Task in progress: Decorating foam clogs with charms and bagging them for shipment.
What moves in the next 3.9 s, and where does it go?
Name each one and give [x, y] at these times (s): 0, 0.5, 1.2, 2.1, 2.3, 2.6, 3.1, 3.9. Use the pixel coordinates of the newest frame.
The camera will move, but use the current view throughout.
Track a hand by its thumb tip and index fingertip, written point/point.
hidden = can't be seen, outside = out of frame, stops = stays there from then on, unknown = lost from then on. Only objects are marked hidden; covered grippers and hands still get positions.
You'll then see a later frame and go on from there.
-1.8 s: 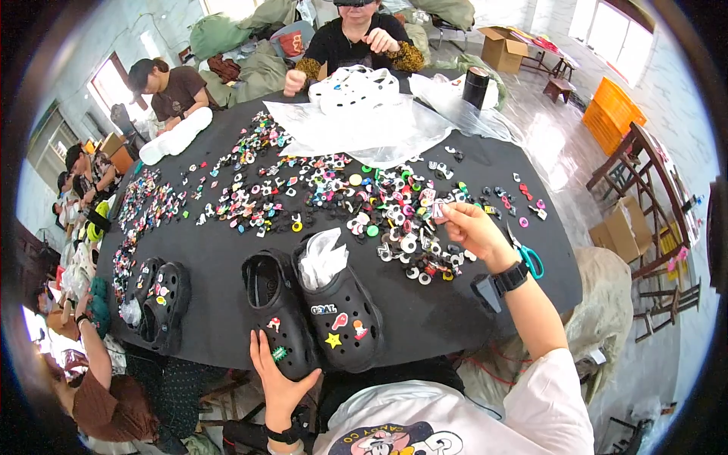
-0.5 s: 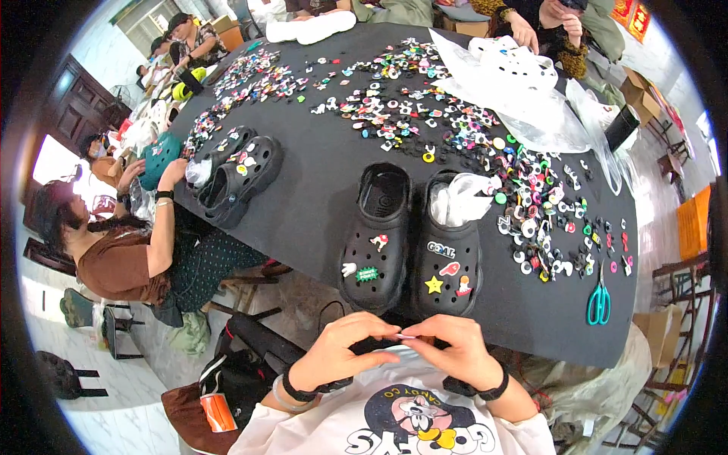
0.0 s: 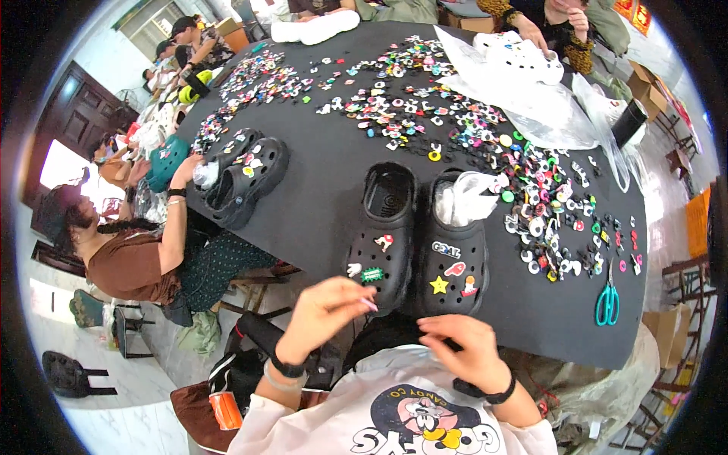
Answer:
small pink charm: [370, 305] [359, 239] [355, 238] [356, 249] [357, 253] [361, 250] [356, 240] [364, 244]
left hand: [366, 310]/[373, 294] [355, 240]/[359, 235] [353, 249]/[362, 222] [353, 254]/[350, 229] [354, 255]/[353, 237] [362, 255]/[365, 240] [358, 251]/[358, 230] [364, 250]/[360, 227]
right hand: [425, 341]/[426, 328] [549, 306]/[548, 301] [534, 307]/[534, 303] [526, 314]/[526, 313] stops

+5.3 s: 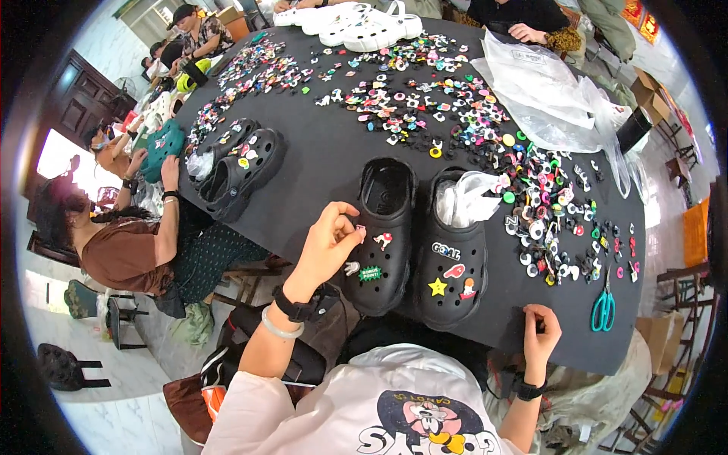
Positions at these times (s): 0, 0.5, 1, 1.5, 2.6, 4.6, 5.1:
black clog with green charm: [380, 237] [380, 237] [379, 236] [301, 185] [236, 149] hidden hidden
black clog with star and GOAL charms: [452, 248] [452, 248] [449, 249] [345, 219] [273, 158] [283, 158] [283, 158]
clear plastic bag: hidden hidden hidden hidden hidden [593, 382] [590, 408]
left hand: [362, 232]/[355, 217] [356, 243]/[351, 225] [390, 310]/[348, 244] [292, 243]/[267, 209] [266, 194]/[238, 179] [356, 217]/[314, 178] [342, 224]/[303, 189]
right hand: [531, 312]/[530, 310] [530, 314]/[529, 310] [465, 312]/[490, 264] [367, 303]/[377, 244] [353, 339]/[330, 287] [597, 406]/[589, 395] [591, 427]/[587, 430]

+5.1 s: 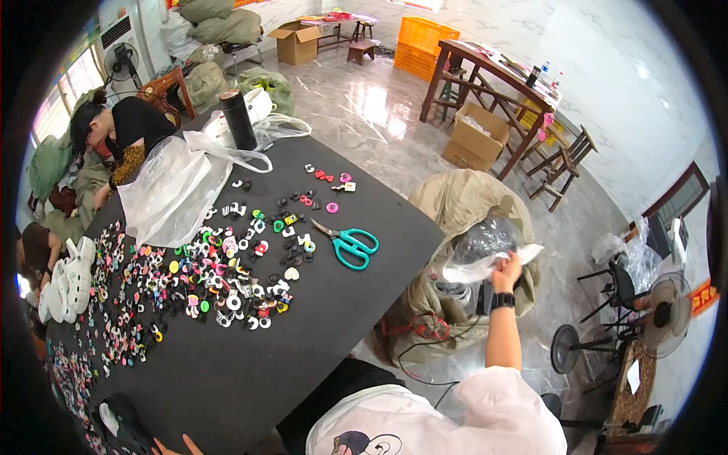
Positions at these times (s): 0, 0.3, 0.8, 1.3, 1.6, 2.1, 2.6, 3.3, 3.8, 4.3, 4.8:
clear plastic bag: [487, 250] [529, 274] [444, 256] [223, 408] [224, 408] [232, 395] [213, 399] [221, 399] [220, 398] [215, 399] [212, 395]
black clog with pink and blue charms: hidden hidden [388, 286] [224, 436] [214, 431] [205, 434] stops
black clog with yellow flower charm: hidden hidden [457, 216] [205, 377] [202, 377] [199, 377] [192, 384] stops
left hand: [186, 432]/[154, 438] [185, 422]/[149, 425] [245, 418]/[203, 395] [202, 454]/[190, 440] [191, 445]/[182, 437] outside [270, 436]/[263, 413] [303, 440]/[285, 428] [281, 436]/[272, 417] [281, 419]/[283, 405] [276, 412]/[273, 408]
right hand: [509, 250]/[510, 255] [562, 271]/[562, 276] [505, 294]/[500, 278] [261, 353]/[257, 359] [276, 343]/[266, 333] [301, 355]/[292, 327] [293, 391]/[280, 385] [287, 406]/[281, 396] [294, 404]/[286, 401] [306, 402]/[278, 362] [300, 413]/[298, 407]

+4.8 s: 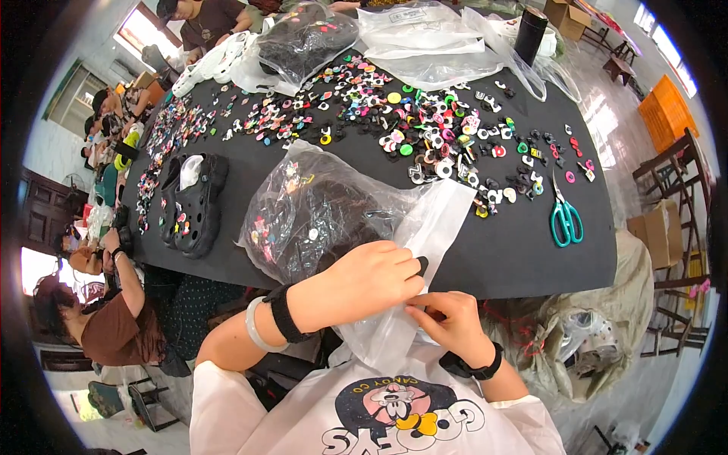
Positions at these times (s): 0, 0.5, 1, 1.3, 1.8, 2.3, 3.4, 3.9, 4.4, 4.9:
left hand: [399, 294]/[402, 289] [393, 287]/[389, 284] [402, 306]/[403, 300] [429, 297]/[429, 288] [427, 288]/[427, 280] [421, 265]/[418, 260] [367, 294]/[363, 290] [362, 291]/[366, 282] [366, 294]/[371, 279] [395, 309]/[385, 294]
right hand: [409, 312]/[413, 305] [402, 306]/[404, 296] [411, 311]/[422, 303] [434, 300]/[451, 300] [437, 288]/[443, 283] [397, 330]/[405, 322] [432, 262]/[426, 248] [408, 291]/[400, 280] [405, 296]/[421, 281] [410, 314]/[420, 300]

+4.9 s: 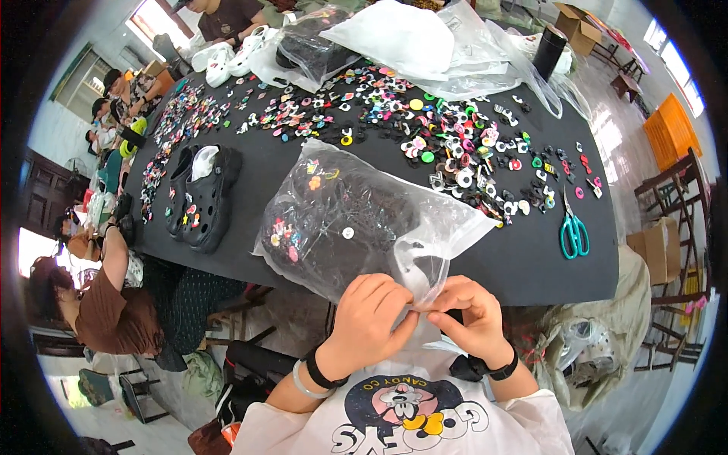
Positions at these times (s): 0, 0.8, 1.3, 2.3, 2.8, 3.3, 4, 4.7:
clear plastic bag: [364, 231] [351, 231] [335, 227] [302, 277] [221, 292] [222, 334] [217, 328] [288, 334]
black clog with pink and blue charms: [316, 253] [316, 253] [318, 251] [398, 331] [390, 279] [320, 238] stops
black clog with yellow flower charm: [355, 204] [355, 204] [352, 194] [422, 255] [432, 215] [360, 182] stops
thin clear plastic tie: hidden hidden hidden hidden [437, 272] [338, 210] stops
left hand: [416, 313]/[407, 297] [408, 317]/[402, 307] [395, 325]/[390, 296] [181, 292]/[174, 267] [172, 381]/[130, 349] [180, 410]/[169, 396] [164, 341]/[159, 332] [291, 323]/[282, 301]
right hand: [430, 317]/[442, 304] [424, 298]/[405, 272] [356, 237]/[367, 210] [456, 322]/[450, 303] [445, 278]/[451, 251] [368, 241]/[357, 182] [336, 345]/[315, 339] [328, 354]/[307, 349]

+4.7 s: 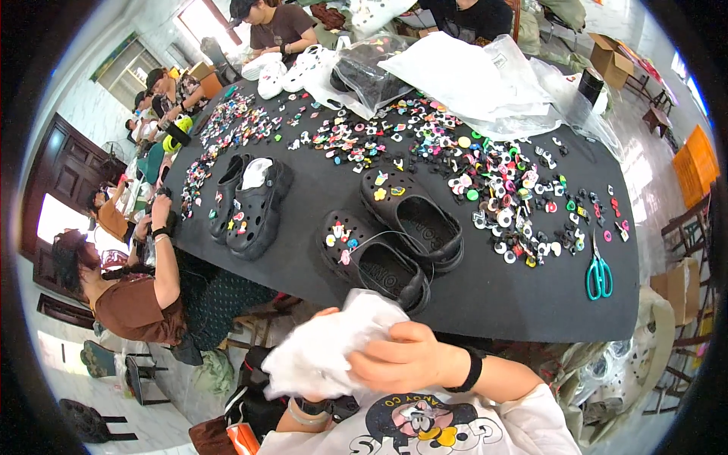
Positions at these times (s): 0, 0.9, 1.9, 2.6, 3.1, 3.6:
clear plastic bag: [330, 347] [402, 325] [412, 230] [414, 211] [428, 214] [428, 214]
left hand: [330, 337]/[323, 316] [423, 316]/[406, 269] [436, 284]/[432, 256] [430, 282]/[427, 253] [347, 271]/[339, 256] [349, 258]/[355, 255]
right hand: [367, 369]/[350, 362] [435, 342]/[425, 323] [442, 235]/[418, 235] [430, 235]/[433, 237] [553, 250]/[548, 218] [597, 281]/[608, 265]

